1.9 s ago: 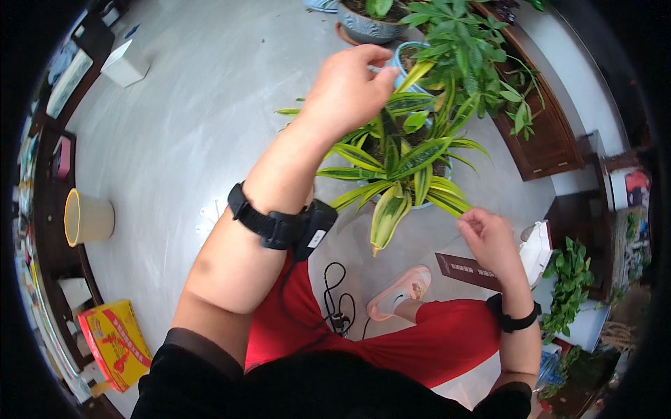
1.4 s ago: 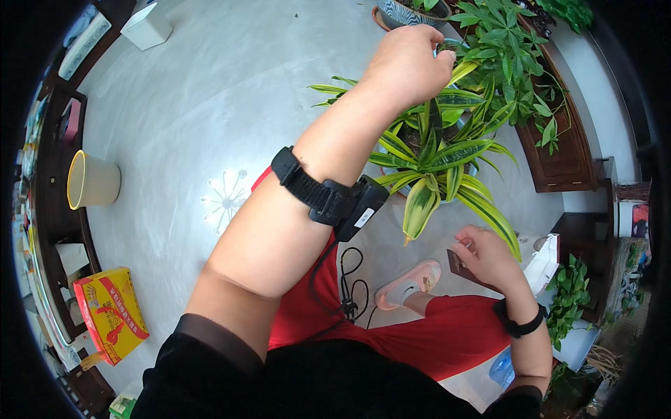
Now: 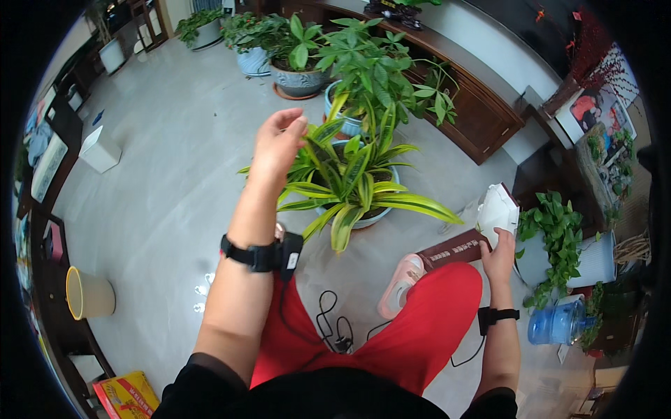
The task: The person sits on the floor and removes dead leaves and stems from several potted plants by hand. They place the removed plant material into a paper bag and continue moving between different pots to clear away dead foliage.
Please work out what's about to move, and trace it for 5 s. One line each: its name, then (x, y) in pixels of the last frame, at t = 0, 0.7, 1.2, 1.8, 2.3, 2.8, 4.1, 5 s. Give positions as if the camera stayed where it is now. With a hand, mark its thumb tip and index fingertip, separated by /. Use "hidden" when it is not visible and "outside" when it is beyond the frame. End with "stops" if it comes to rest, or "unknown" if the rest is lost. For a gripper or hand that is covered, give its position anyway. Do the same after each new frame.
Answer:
white and maroon paper bag: (475, 230) (482, 224) (486, 232) (496, 239) (509, 248) (508, 256) stops
large blue water jug: (558, 325) (558, 325) (558, 325) (558, 325) (558, 325) (558, 325) (558, 325) (576, 366)
left hand: (303, 116)/(301, 112) (316, 151)/(306, 143) (349, 235)/(338, 225) (456, 358)/(451, 350) (498, 406)/(496, 401) (519, 390)/(517, 385) (578, 334)/(578, 328) (585, 329)/(585, 324)
right hand: (484, 244)/(495, 234) (473, 243)/(475, 236) (483, 255)/(485, 242) (503, 257)/(504, 252) (516, 251)/(513, 251) (521, 264)/(519, 261) (588, 315)/(601, 315) (588, 359)/(591, 361)

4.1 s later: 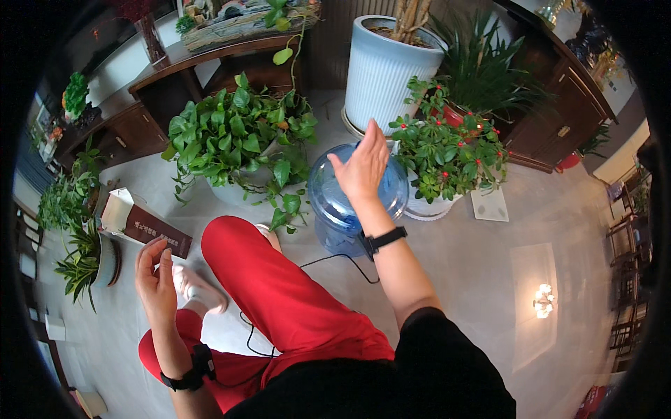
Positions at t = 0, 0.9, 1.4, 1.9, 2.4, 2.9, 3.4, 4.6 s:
large blue water jug: (354, 197) (441, 243) (490, 246) (489, 212) stops
left hand: (165, 252)/(165, 242) (229, 214)/(229, 203) (247, 144)/(248, 137) (282, 129)/(280, 123) (275, 173)/(271, 162) (261, 162)/(256, 153) (260, 148)/(255, 140) (261, 147)/(255, 145)
right hand: (334, 154)/(373, 121) (486, 205)/(507, 199) (531, 221)/(549, 228) (514, 157)/(523, 151) (301, 128)/(308, 126) (289, 127)/(292, 127) (292, 128)/(294, 129) (287, 122)/(290, 123)

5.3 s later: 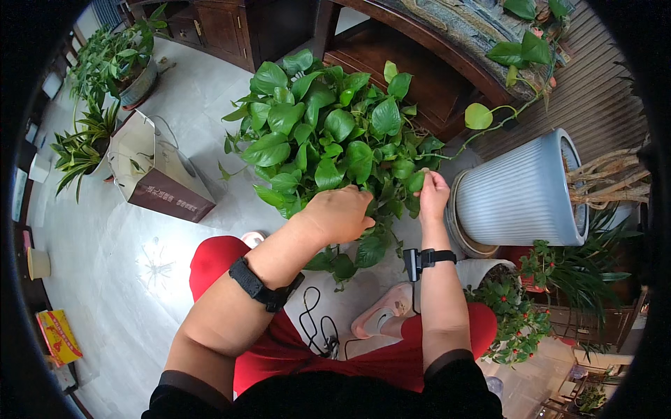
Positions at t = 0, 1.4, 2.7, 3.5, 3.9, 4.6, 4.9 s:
white and maroon paper bag: (156, 172) (156, 172) (156, 172) (156, 172) (156, 172) (142, 165) (145, 160)
small dried stem pieces: hidden hidden hidden (385, 169) (418, 177) (326, 135) (266, 161)
right hand: (425, 168)/(421, 169) (391, 163)/(393, 165) (402, 169)/(404, 167) (384, 167)/(388, 168) (424, 165)/(421, 166) (329, 116)/(326, 121) (263, 150)/(265, 156)

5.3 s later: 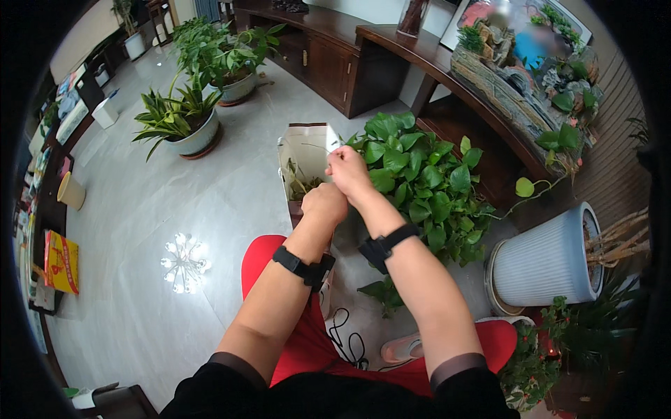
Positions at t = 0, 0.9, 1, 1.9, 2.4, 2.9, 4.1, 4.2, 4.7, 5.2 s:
white and maroon paper bag: (306, 171) (298, 174) (294, 174) (263, 198) stops
withered yellow-brown leaf: hidden hidden hidden (435, 174) (408, 124) (313, 167) hidden hidden hidden hidden
left hand: (334, 204)/(332, 201) (317, 203)/(305, 200) (322, 205)/(304, 201) (354, 163)/(329, 151) (377, 171)/(352, 171) (370, 165)/(350, 165) (382, 164)/(364, 141) (397, 179)/(385, 156) (421, 224)/(414, 207) (427, 210)/(444, 191)
right hand: (328, 154)/(328, 155) (441, 173)/(442, 167) (439, 175)/(441, 168) (448, 175)/(447, 177) (417, 128)/(415, 129) (357, 137)/(358, 131) (429, 243)/(431, 214) (419, 247)/(423, 220) (452, 201)/(464, 185) (420, 225)/(434, 204)

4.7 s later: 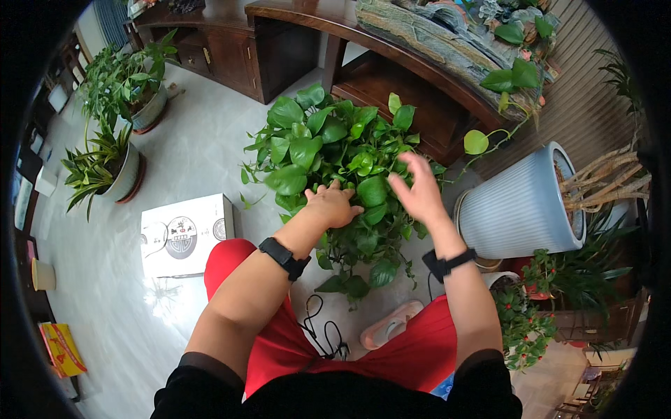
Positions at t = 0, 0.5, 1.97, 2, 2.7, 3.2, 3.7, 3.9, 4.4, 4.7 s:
left hand: (358, 213)/(348, 192) (360, 196)/(376, 168) (363, 219)/(376, 200) stops
right hand: (388, 180)/(400, 155) (361, 209)/(372, 180) (392, 169)/(394, 170) (394, 168)/(396, 170) (442, 161)/(436, 156) (419, 160)/(422, 160) (407, 151)/(408, 151) (385, 172)/(386, 172) (385, 181)/(385, 177) (398, 175)/(395, 175)

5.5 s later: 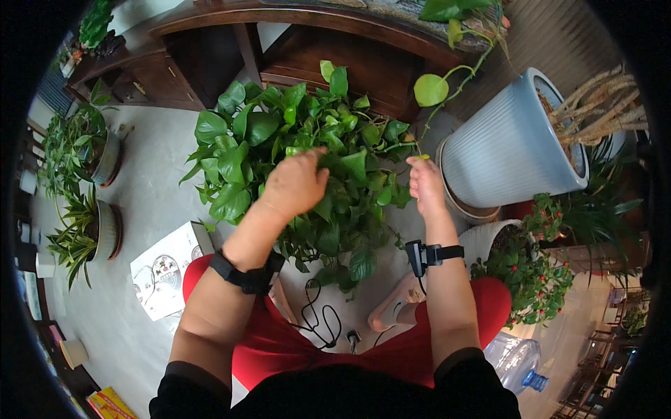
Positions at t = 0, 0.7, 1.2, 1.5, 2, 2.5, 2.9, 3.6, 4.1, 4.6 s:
small yellow-green leaf with stem: (423, 158) (397, 184) (358, 172) (368, 168) (381, 162) (390, 186) (404, 189) (380, 166) (340, 218) (347, 228)
left hand: (323, 174)/(320, 150) (234, 140)/(207, 129) (334, 168)/(311, 148) (330, 148)/(321, 147) (232, 140)/(238, 145) (232, 130)/(196, 124) (338, 154)/(315, 128) (191, 126)/(183, 119) (101, 277)/(108, 269) (59, 321)/(62, 315)
right hand: (412, 161)/(411, 161) (385, 183)/(382, 186) (344, 184)/(344, 172) (318, 198)/(326, 174) (365, 179)/(375, 166) (374, 206)/(385, 191) (389, 195)/(384, 194) (357, 172)/(349, 169) (319, 227)/(312, 222) (329, 238)/(323, 234)

